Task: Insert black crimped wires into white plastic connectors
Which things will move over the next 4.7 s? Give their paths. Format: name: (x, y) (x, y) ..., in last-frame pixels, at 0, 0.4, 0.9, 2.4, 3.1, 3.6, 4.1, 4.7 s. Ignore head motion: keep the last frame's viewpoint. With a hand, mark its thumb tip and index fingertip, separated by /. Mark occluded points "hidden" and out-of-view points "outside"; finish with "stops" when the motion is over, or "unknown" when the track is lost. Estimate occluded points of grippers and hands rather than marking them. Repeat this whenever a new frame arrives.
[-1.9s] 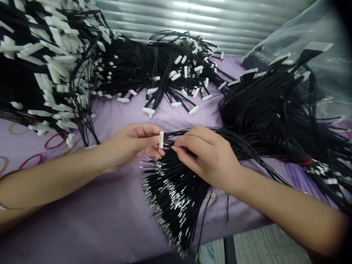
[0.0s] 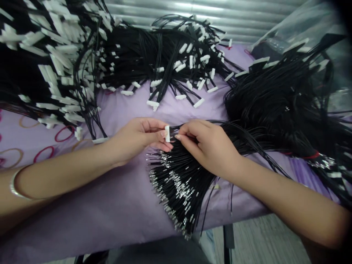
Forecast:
white plastic connector with black wires: (167, 133) (166, 135) (167, 136) (162, 125) (164, 124) (163, 125) (163, 129) (166, 135)
left hand: (171, 135)/(173, 135) (171, 136)/(172, 136) (173, 136)/(173, 135) (167, 125)/(164, 128) (167, 124)/(167, 127) (166, 124)/(167, 127) (170, 128)/(170, 128) (174, 135)/(173, 137)
right hand: (181, 137)/(181, 139) (176, 140)/(178, 142) (176, 141)/(178, 142) (175, 148)/(169, 139) (179, 148)/(172, 133) (178, 149)/(171, 134) unknown

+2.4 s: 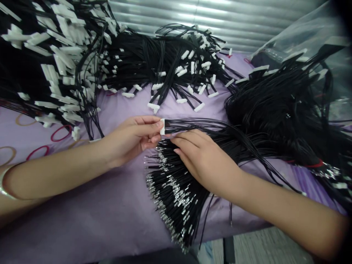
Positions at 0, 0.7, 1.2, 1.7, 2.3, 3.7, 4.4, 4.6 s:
white plastic connector with black wires: (162, 127) (164, 126) (163, 127) (163, 131) (166, 138) stops
left hand: (168, 127)/(165, 130) (168, 127)/(168, 129) (167, 127)/(167, 130) (170, 131)/(171, 131) (174, 138)/(174, 140) (173, 137)/(173, 138) (173, 139)/(175, 141) (174, 138)/(176, 140)
right hand: (175, 152)/(169, 142) (179, 152)/(172, 136) (178, 153)/(172, 137) unknown

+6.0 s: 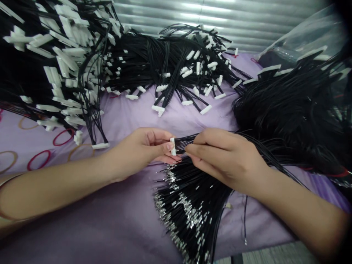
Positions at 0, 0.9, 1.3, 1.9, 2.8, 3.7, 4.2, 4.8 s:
white plastic connector with black wires: (173, 147) (169, 146) (172, 143) (173, 128) hidden hidden hidden hidden
white plastic connector with black wires: hidden hidden hidden hidden (175, 127) (171, 152) stops
black crimped wire: (184, 150) (175, 151) (181, 148) hidden hidden hidden hidden hidden
left hand: (180, 147)/(182, 152) (178, 147)/(179, 150) (177, 142)/(178, 141) (175, 138)/(176, 119) (184, 124)/(175, 130) (180, 152)/(180, 150) stops
right hand: (193, 155)/(188, 154) (183, 155)/(179, 156) (188, 153)/(179, 147) (189, 161)/(183, 157) (191, 171)/(191, 173) (192, 154)/(190, 159) (192, 152)/(192, 158) (192, 154)/(193, 160)

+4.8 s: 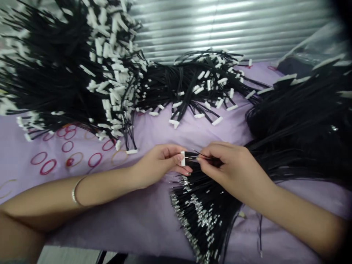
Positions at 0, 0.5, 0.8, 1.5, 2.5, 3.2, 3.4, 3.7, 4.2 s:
black crimped wire: (196, 158) (193, 160) (192, 157) (191, 158) (190, 161) (198, 148) (196, 153) (204, 144) (194, 156)
left hand: (187, 157)/(191, 159) (187, 159)/(190, 159) (188, 158)/(192, 158) (189, 158)/(193, 159) (188, 162)/(194, 161) (186, 154)/(186, 152) (187, 155)/(186, 154) stops
right hand: (200, 160)/(201, 165) (199, 162)/(199, 167) (196, 158)/(197, 163) (195, 158)/(195, 162) (194, 162)/(192, 163) (204, 150)/(203, 154) (200, 155)/(199, 156) (206, 149)/(204, 153) (199, 158)/(197, 162)

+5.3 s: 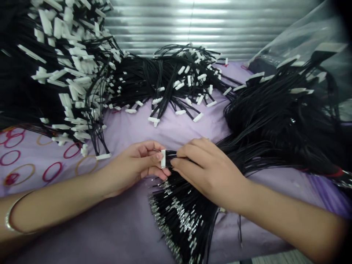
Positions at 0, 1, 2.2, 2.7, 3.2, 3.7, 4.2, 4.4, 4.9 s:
right hand: (178, 167)/(177, 167) (182, 158)/(177, 159) (183, 162)/(182, 166) (184, 160)/(185, 165) (184, 155)/(181, 160) (183, 156)/(180, 160) (182, 156)/(182, 162) (181, 158)/(181, 162) (178, 159)/(178, 161)

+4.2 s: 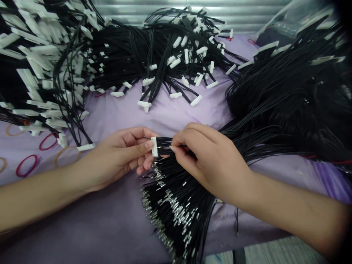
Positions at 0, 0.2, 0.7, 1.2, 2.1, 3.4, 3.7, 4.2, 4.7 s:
black crimped wire: (169, 147) (168, 149) (164, 149) (164, 148) (160, 153) hidden hidden hidden hidden
left hand: (157, 145)/(161, 146) (158, 145)/(160, 146) (159, 146)/(161, 146) (158, 147)/(160, 147) (161, 150)/(162, 148) (157, 138)/(159, 139) (159, 141)/(162, 142) stops
right hand: (175, 146)/(175, 152) (174, 148)/(174, 152) (171, 149)/(171, 152) (169, 147)/(169, 149) (164, 151)/(166, 155) (174, 160)/(172, 165) (175, 153)/(172, 160) (173, 148)/(172, 154) (177, 151)/(175, 156)

